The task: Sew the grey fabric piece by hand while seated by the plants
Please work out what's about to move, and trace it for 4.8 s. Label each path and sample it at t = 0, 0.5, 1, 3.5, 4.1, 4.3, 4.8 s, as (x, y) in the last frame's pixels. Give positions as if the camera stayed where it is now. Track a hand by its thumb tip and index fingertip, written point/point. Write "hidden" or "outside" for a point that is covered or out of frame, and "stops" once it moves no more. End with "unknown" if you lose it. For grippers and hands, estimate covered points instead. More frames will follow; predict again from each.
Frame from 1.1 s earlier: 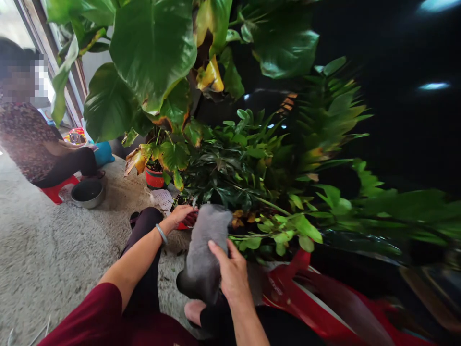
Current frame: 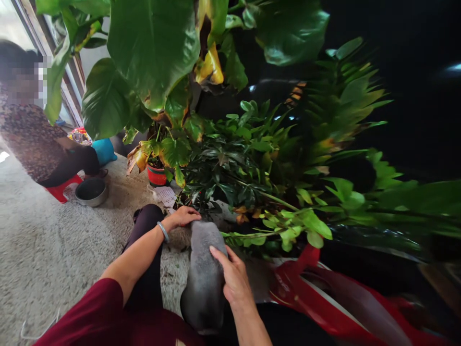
grey cloth: (205, 273) (205, 272) (211, 246) (207, 261) (212, 269) (193, 273) (196, 268)
left hand: (200, 218)/(201, 218) (197, 219)/(198, 219) (194, 204)/(197, 209) (198, 208)/(198, 212) (197, 218)/(199, 218) (197, 221)/(200, 221) (198, 204)/(202, 210)
right hand: (210, 247)/(211, 245) (211, 248)/(211, 245) (219, 233)/(220, 231) (209, 245)/(208, 242) (209, 249)/(208, 245) (195, 257)/(195, 253) (200, 254)/(200, 250)

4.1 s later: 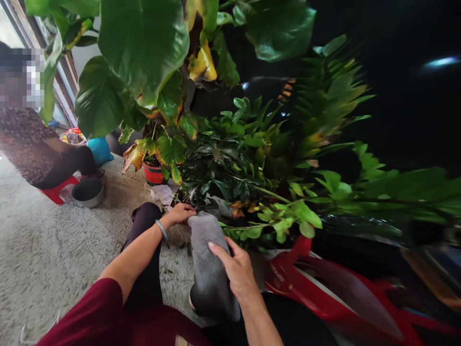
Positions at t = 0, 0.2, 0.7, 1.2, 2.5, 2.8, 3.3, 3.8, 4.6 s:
grey cloth: (210, 263) (192, 268) (195, 262) (196, 251) (239, 241) (202, 244) (194, 233) (198, 235) (254, 208)
left hand: (195, 214)/(197, 215) (195, 217)/(198, 217) (195, 201)/(199, 206) (191, 196)/(202, 204) (190, 197)/(197, 194) (180, 191)/(191, 191) stops
right hand: (207, 243)/(206, 240) (193, 252)/(193, 249) (198, 249)/(198, 245) (204, 242)/(203, 240) (238, 217)/(238, 208) (202, 222)/(202, 219) (196, 216)/(198, 212) (202, 221)/(203, 216) (258, 210)/(268, 205)

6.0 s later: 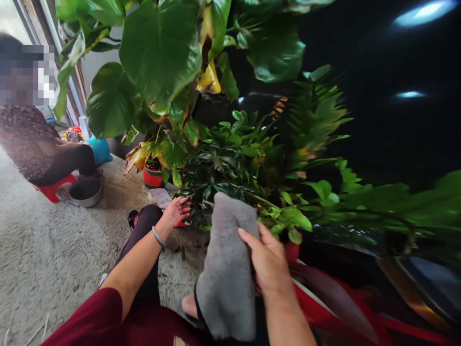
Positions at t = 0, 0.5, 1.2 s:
right hand: (237, 229)/(236, 221) (242, 234)/(243, 226) (230, 238)/(233, 231)

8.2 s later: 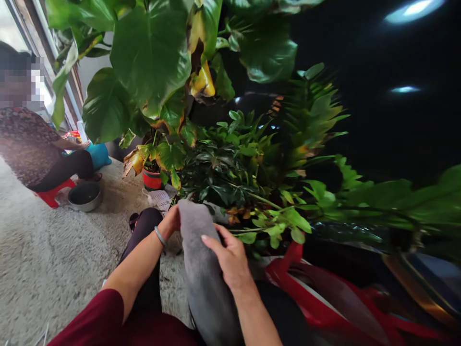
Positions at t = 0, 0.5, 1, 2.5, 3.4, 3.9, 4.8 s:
grey cloth: (204, 269) (202, 272) (216, 269) (206, 262) (205, 254) (212, 268) (217, 269)
right hand: (202, 236)/(202, 227) (203, 240)/(204, 232) (217, 229)/(218, 223) (205, 224)/(206, 219) (226, 223)/(227, 218) (229, 235)/(230, 233) (226, 249)/(229, 239)

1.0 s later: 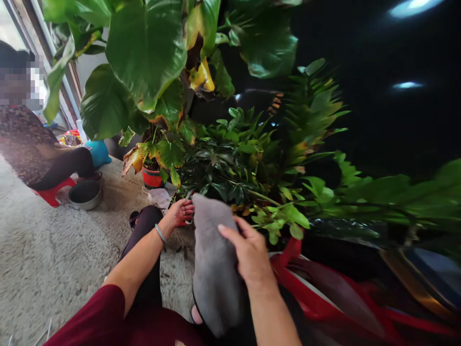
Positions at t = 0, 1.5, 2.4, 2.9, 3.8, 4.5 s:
grey cloth: (215, 264) (205, 257) (205, 250) (211, 263) (216, 264) (205, 270)
right hand: (217, 225)/(218, 219) (204, 221)/(205, 216) (225, 219)/(226, 215) (228, 231)/(229, 229) (225, 245)/(228, 235) (213, 247)/(216, 239)

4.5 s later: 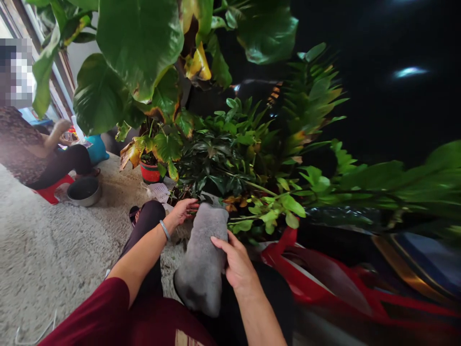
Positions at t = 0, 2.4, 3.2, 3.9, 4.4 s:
grey cloth: (203, 259) (206, 252) (193, 261) (206, 260) (201, 263)
right hand: (210, 238)/(213, 230) (209, 237)/(211, 226) (197, 252)/(198, 239) (211, 246)/(212, 238) (204, 250)/(206, 239)

